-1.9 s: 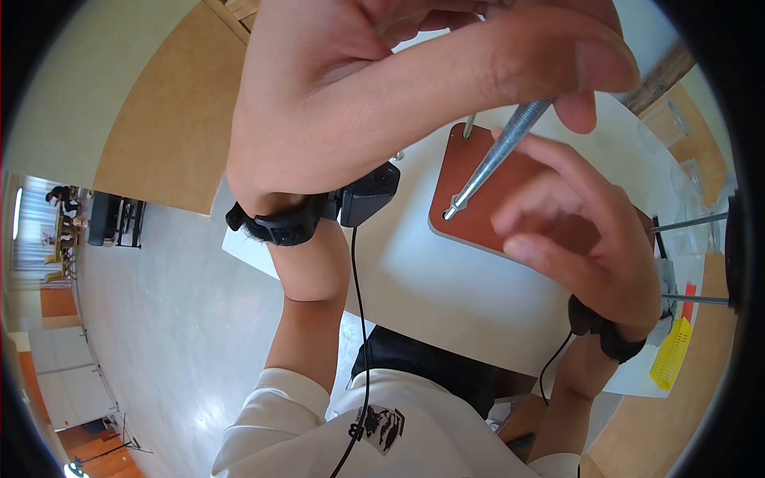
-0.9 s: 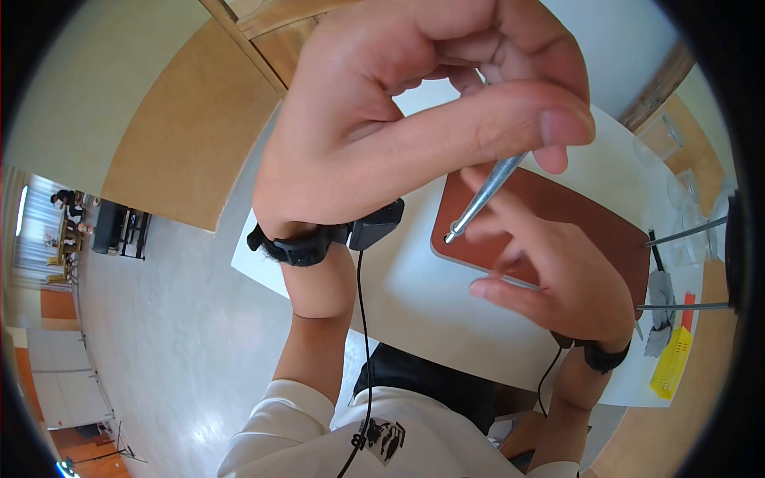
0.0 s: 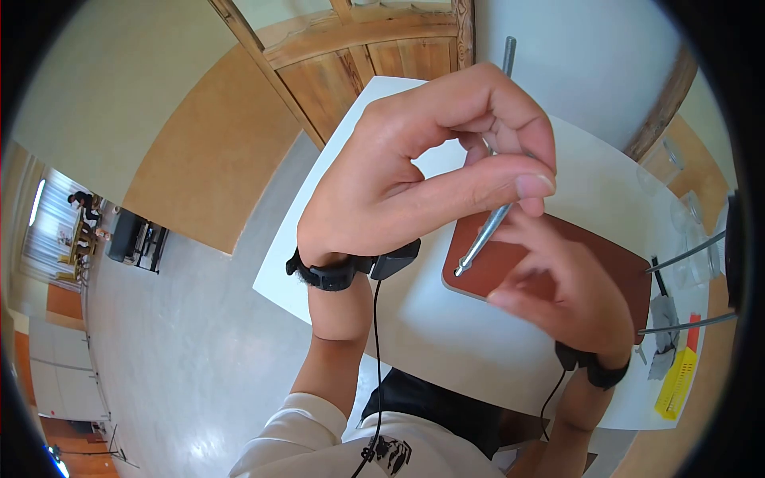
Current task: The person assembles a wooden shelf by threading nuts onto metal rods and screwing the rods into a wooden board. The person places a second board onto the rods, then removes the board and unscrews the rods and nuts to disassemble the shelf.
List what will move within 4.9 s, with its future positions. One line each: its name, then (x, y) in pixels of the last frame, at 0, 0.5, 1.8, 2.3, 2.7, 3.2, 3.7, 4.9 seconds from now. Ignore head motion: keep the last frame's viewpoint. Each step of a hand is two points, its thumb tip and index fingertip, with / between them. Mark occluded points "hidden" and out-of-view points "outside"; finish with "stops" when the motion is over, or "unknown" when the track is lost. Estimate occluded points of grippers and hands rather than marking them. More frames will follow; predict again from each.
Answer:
threaded metal rod with nut: (491, 225) (494, 223) (479, 221) (477, 222) (479, 220) (477, 219) (477, 218) (470, 221)
left hand: (532, 186)/(521, 148) (533, 184)/(522, 156) outside outside outside outside outside outside
right hand: (497, 299)/(496, 209) (498, 324)/(486, 231) (489, 318)/(490, 227) (483, 319)/(481, 240) (488, 313)/(488, 230) (486, 317)/(486, 236) (489, 314)/(487, 235) (486, 320)/(482, 240)

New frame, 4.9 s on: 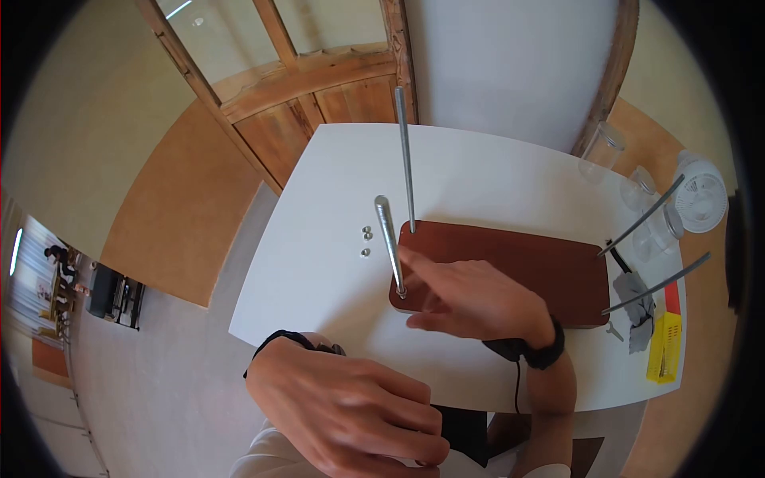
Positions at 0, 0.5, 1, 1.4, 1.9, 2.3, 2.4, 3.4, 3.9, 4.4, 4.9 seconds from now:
left hand: (403, 476)/(426, 466) (404, 476)/(427, 466) (404, 472)/(437, 465) (403, 477)/(436, 466) (419, 475)/(449, 463) outside outside (409, 198)/(401, 181) (399, 209)/(379, 228) (389, 222)/(385, 224) (393, 208)/(379, 231)
right hand: (418, 325)/(405, 258) (418, 318)/(407, 247) (419, 329)/(404, 261) (421, 328)/(407, 260) (419, 332)/(403, 274) (420, 334)/(407, 272) (417, 330)/(405, 265) (419, 314)/(408, 246) (419, 324)/(402, 277) (441, 324)/(422, 285) (438, 307)/(423, 253)

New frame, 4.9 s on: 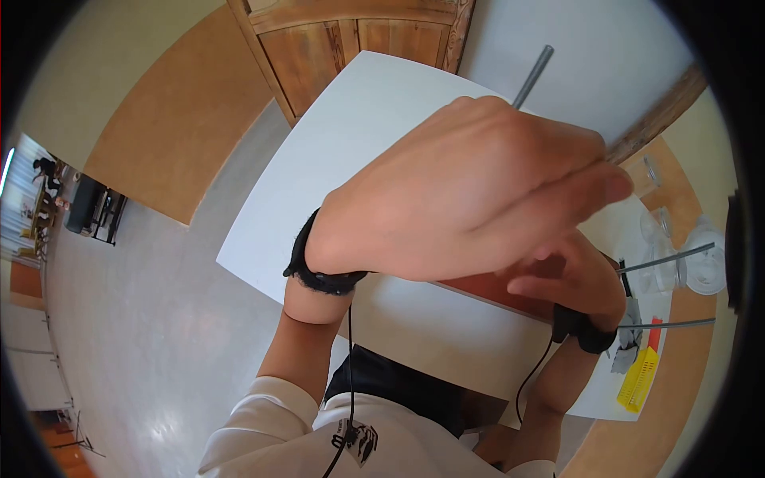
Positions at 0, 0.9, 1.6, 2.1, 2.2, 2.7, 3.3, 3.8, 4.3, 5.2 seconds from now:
left hand: (596, 192)/(541, 203) (601, 197)/(536, 224) (576, 244)/(571, 223) (556, 283)/(588, 223) (551, 280)/(600, 225) (546, 255)/(599, 219) (555, 227)/(518, 250) (571, 241)/(514, 240) (578, 236)/(544, 233) (569, 132)/(503, 147)
right hand: (509, 290)/(500, 225) (489, 304)/(480, 268) (483, 310)/(482, 291) (480, 302)/(485, 294) (477, 288)/(481, 277) (478, 311)/(471, 290) (420, 267)/(419, 246) (484, 161)/(485, 150) (405, 172)/(392, 163) (406, 186)/(409, 173)

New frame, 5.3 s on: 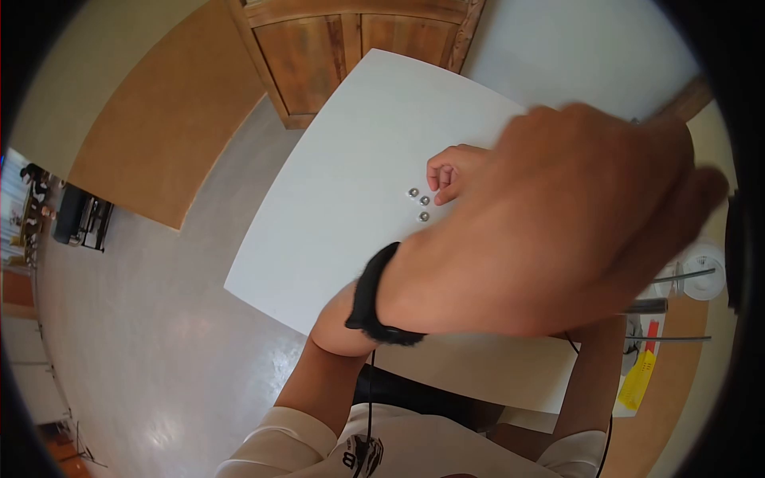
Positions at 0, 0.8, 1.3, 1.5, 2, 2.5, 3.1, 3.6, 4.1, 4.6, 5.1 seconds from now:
silver flange nut: (424, 201) (537, 180) (649, 168) (664, 204) (680, 198) hidden hidden hidden hidden (654, 143) (656, 139)
left hand: (687, 211)/(625, 211) (667, 193)/(655, 174) (655, 174)/(671, 153) (650, 198)/(672, 181) (646, 201)/(673, 190) (571, 56)/(550, 33) (658, 152)/(629, 113) (624, 137)/(602, 108) (638, 125)/(633, 101) (630, 114)/(625, 100) (628, 123)/(627, 99)
right hand: (442, 204)/(442, 190) (465, 162)/(464, 148) (642, 170)/(634, 149) (664, 202)/(661, 178) (683, 216)/(677, 190) (583, 202)/(598, 177) (539, 197)/(532, 192) (548, 213)/(544, 203) (648, 222)/(661, 187) (647, 204)/(661, 149) (642, 210)/(662, 147)

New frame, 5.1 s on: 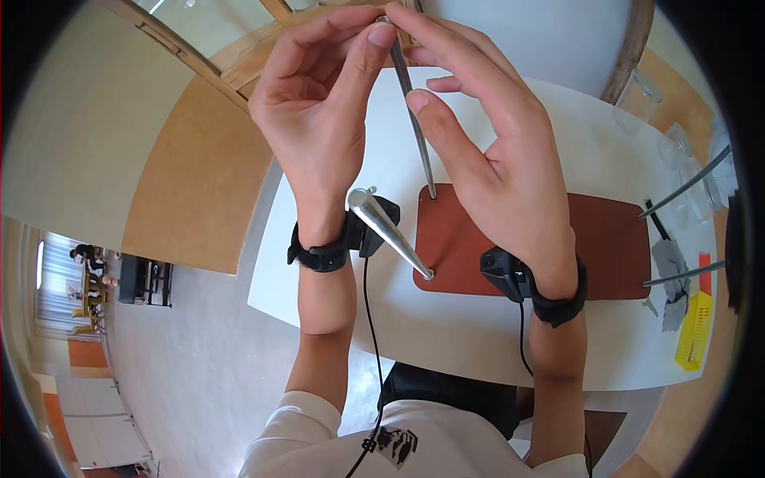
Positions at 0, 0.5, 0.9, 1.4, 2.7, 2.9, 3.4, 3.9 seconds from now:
left hand: (369, 35)/(355, 18) (377, 35)/(363, 16) (389, 35)/(365, 20) (389, 30)/(386, 18) (352, 21)/(411, 17) (340, 21)/(403, 13) (355, 19)/(410, 9) (351, 18)/(420, 9)
right hand: (417, 98)/(406, 17) (426, 99)/(408, 2) (390, 101)/(387, 10) (384, 104)/(388, 8) (426, 85)/(434, 3) (423, 92)/outside (409, 120)/(405, 16) (407, 117)/(409, 16)

